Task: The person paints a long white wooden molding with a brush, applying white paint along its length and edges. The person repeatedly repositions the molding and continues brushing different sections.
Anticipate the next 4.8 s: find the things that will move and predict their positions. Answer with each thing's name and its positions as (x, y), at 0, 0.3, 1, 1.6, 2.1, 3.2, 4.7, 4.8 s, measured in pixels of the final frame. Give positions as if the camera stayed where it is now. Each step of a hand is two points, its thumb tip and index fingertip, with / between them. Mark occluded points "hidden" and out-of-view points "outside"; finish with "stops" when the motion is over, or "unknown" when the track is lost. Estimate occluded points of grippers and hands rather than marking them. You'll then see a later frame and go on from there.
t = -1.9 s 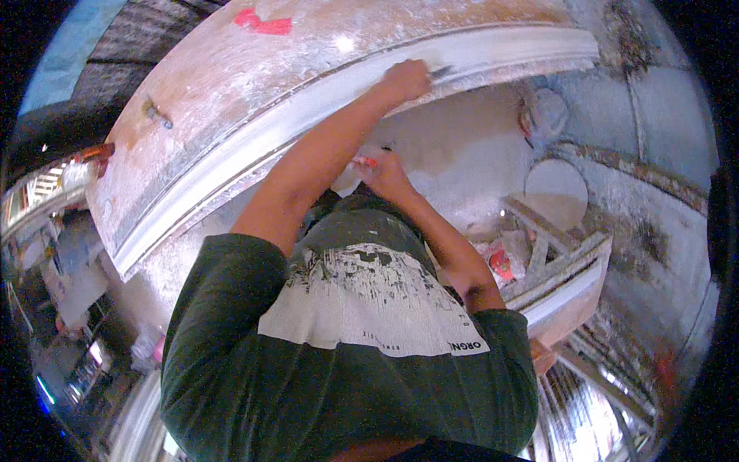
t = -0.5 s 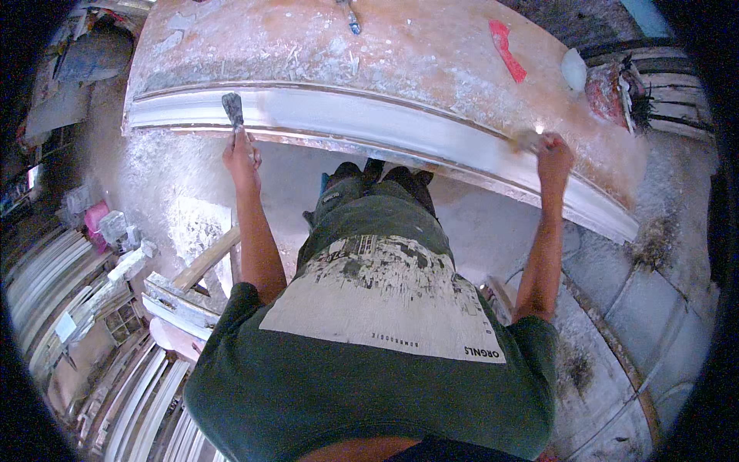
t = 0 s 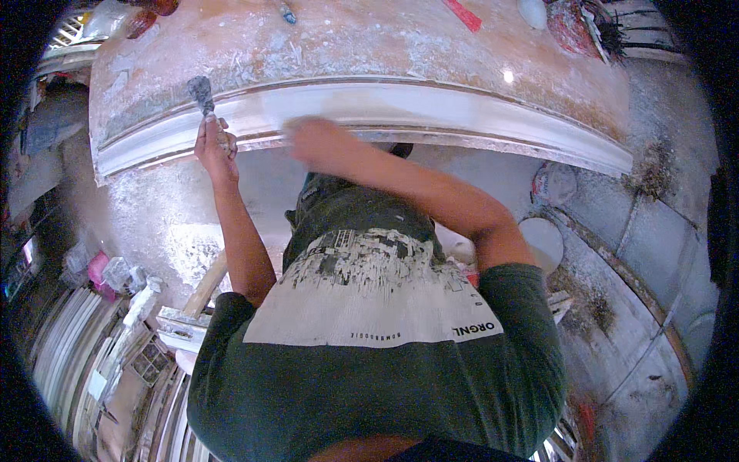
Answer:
metal putty scraper: (206, 102) (273, 144) (251, 144) (441, 110) (499, 98) (492, 112) (555, 146) (574, 150)
paintbrush with red-tipped handle: (289, 129) (523, 144) (528, 189) (566, 141) (579, 129) (549, 152) (575, 233) (574, 229)
left hand: (215, 119)/(220, 117) (255, 153)/(261, 138) (235, 155)/(249, 139) (426, 119)/(430, 106) (500, 107)/(497, 97) (487, 123)/(483, 113) (555, 150)/(551, 140) (572, 152)/(567, 140)
right hand: (301, 155)/(299, 144) (520, 149)/(519, 140) (532, 197)/(536, 194) (559, 141)/(562, 139) (576, 129)/(574, 126) (551, 165)/(551, 158) (574, 240)/(577, 239) (573, 237)/(575, 236)

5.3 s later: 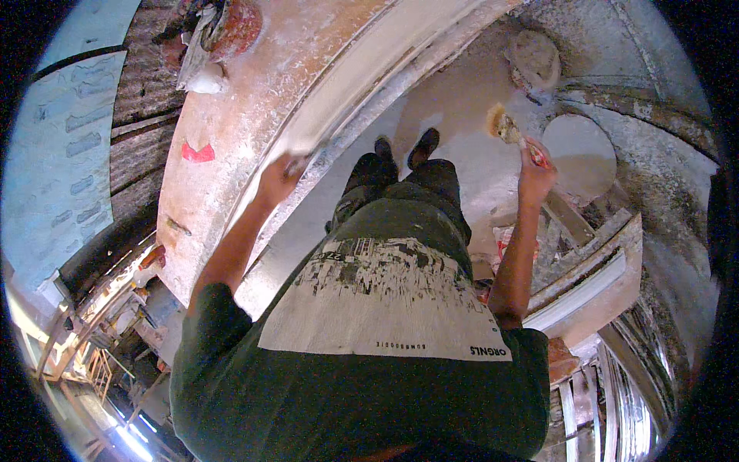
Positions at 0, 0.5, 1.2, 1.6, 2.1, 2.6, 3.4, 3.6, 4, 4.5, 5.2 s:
metal putty scraper: (307, 158) (395, 60) (265, 187) (312, 160) (362, 100) (419, 38) (427, 37) (424, 41) outside (419, 46) outside
paintbrush with red-tipped handle: (515, 135) (439, 118) (474, 32) (410, 85) (478, 30) (556, 41) (550, 37) (551, 45) (556, 41) (567, 60) (486, 3)
left hand: (304, 167)/(304, 156) (387, 74)/(381, 63) (268, 206)/(267, 196) (311, 179)/(309, 167) (362, 114)/(357, 106) (412, 55)/(408, 46) (422, 49)/(424, 36) (413, 55)/(416, 43) outside (422, 58)/(412, 51) outside
right hand: (522, 145)/(525, 139) (452, 124)/(455, 115) (462, 48)/(471, 40) (421, 92)/(423, 81) (479, 35)/(487, 31) (568, 50)/(570, 47) (562, 44)/(563, 40) (563, 53)/(564, 49) (568, 50)/(569, 48) (576, 68)/(576, 66) (501, 11)/(490, 1)

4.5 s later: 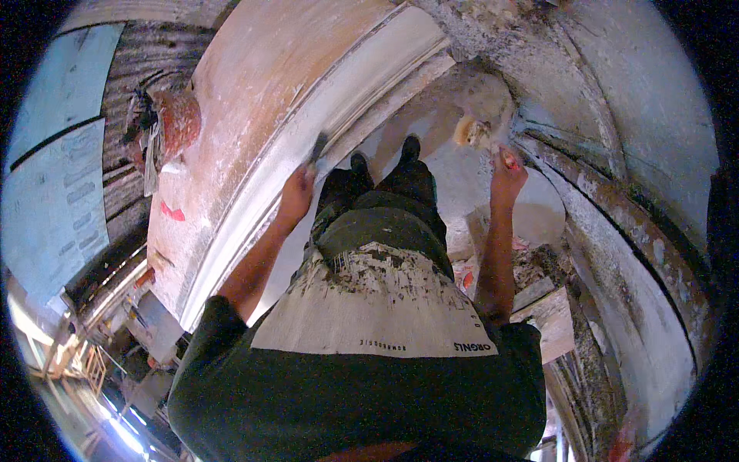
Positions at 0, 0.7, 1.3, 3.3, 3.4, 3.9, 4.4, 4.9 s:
metal putty scraper: (316, 154) (340, 73) (297, 158) (309, 93) (318, 82) (276, 144) (267, 235) (259, 270)
paintbrush with red-tipped handle: (486, 142) (372, 109) (371, 106) (337, 153) (317, 163) outside (229, 221) (317, 90)
left hand: (316, 169)/(312, 157) (338, 94)/(339, 98) (293, 178)/(296, 171) (298, 120)/(307, 116) (312, 95)/(321, 93) (274, 161)/(286, 164) (274, 251)/(280, 246) (265, 280)/(270, 275)
right hand: (495, 152)/(498, 148) (386, 118)/(380, 103) (389, 119)/(380, 108) (380, 147)/(384, 137) (322, 163)/(328, 154) outside (232, 221)/(226, 219) (315, 87)/(312, 77)

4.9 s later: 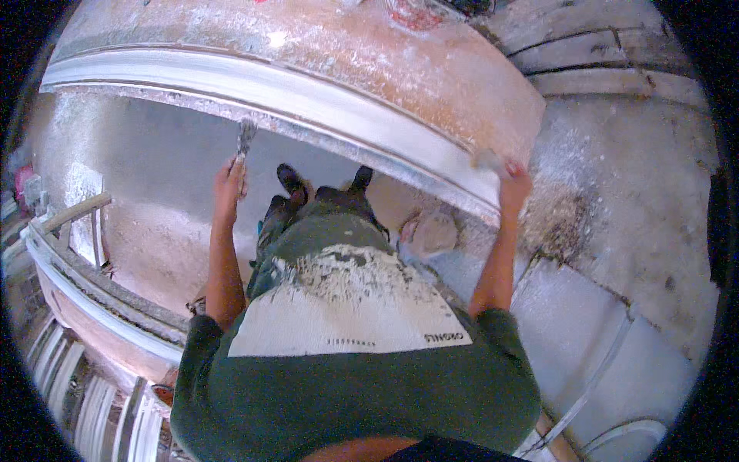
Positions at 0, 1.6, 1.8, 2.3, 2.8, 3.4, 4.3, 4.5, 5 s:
metal putty scraper: (244, 143) (148, 162) (103, 179) (56, 129) (42, 126) hidden hidden hidden outside
paintbrush with red-tipped handle: (494, 164) (221, 73) (180, 71) (81, 77) (48, 86) hidden hidden hidden (134, 0)
left hand: (239, 161)/(244, 162) (168, 173)/(172, 164) (123, 183)/(128, 175) (71, 138)/(77, 134) (55, 129)/(60, 125) (39, 109)/(43, 106) unknown
right hand: (500, 165)/(503, 160) (243, 66)/(245, 63) (200, 61)/(205, 57) (95, 67)/(98, 66) (57, 79)/(59, 78) unknown

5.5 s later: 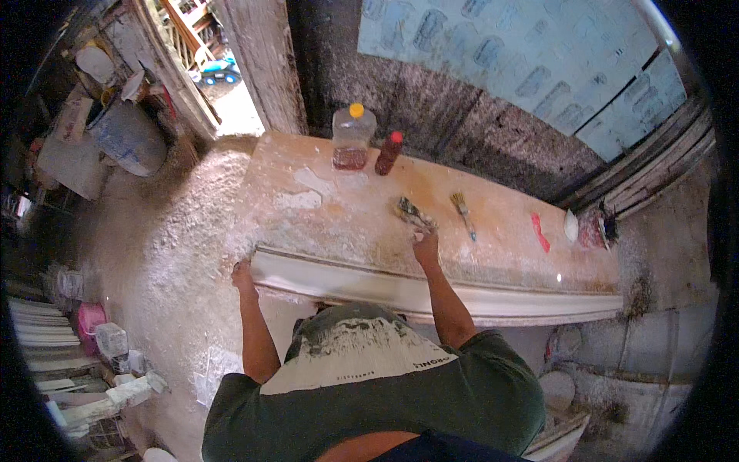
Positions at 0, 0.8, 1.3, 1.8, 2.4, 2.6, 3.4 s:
long white molding: (416, 293) (458, 303) (459, 304) (472, 303) (513, 295) (511, 291) (502, 295)
left hand: (245, 261)/(247, 263) (237, 265)/(238, 260) (238, 267)/(240, 262) (260, 271)/(264, 270) (357, 268)/(351, 268) (352, 264)/(347, 264) (377, 273)/(362, 270)
right hand: (411, 237)/(415, 230) (434, 297)/(446, 300) (447, 300)/(446, 303) (448, 300)/(442, 302) (451, 291)/(437, 295) (496, 307)/(484, 309) (570, 297)/(567, 298)

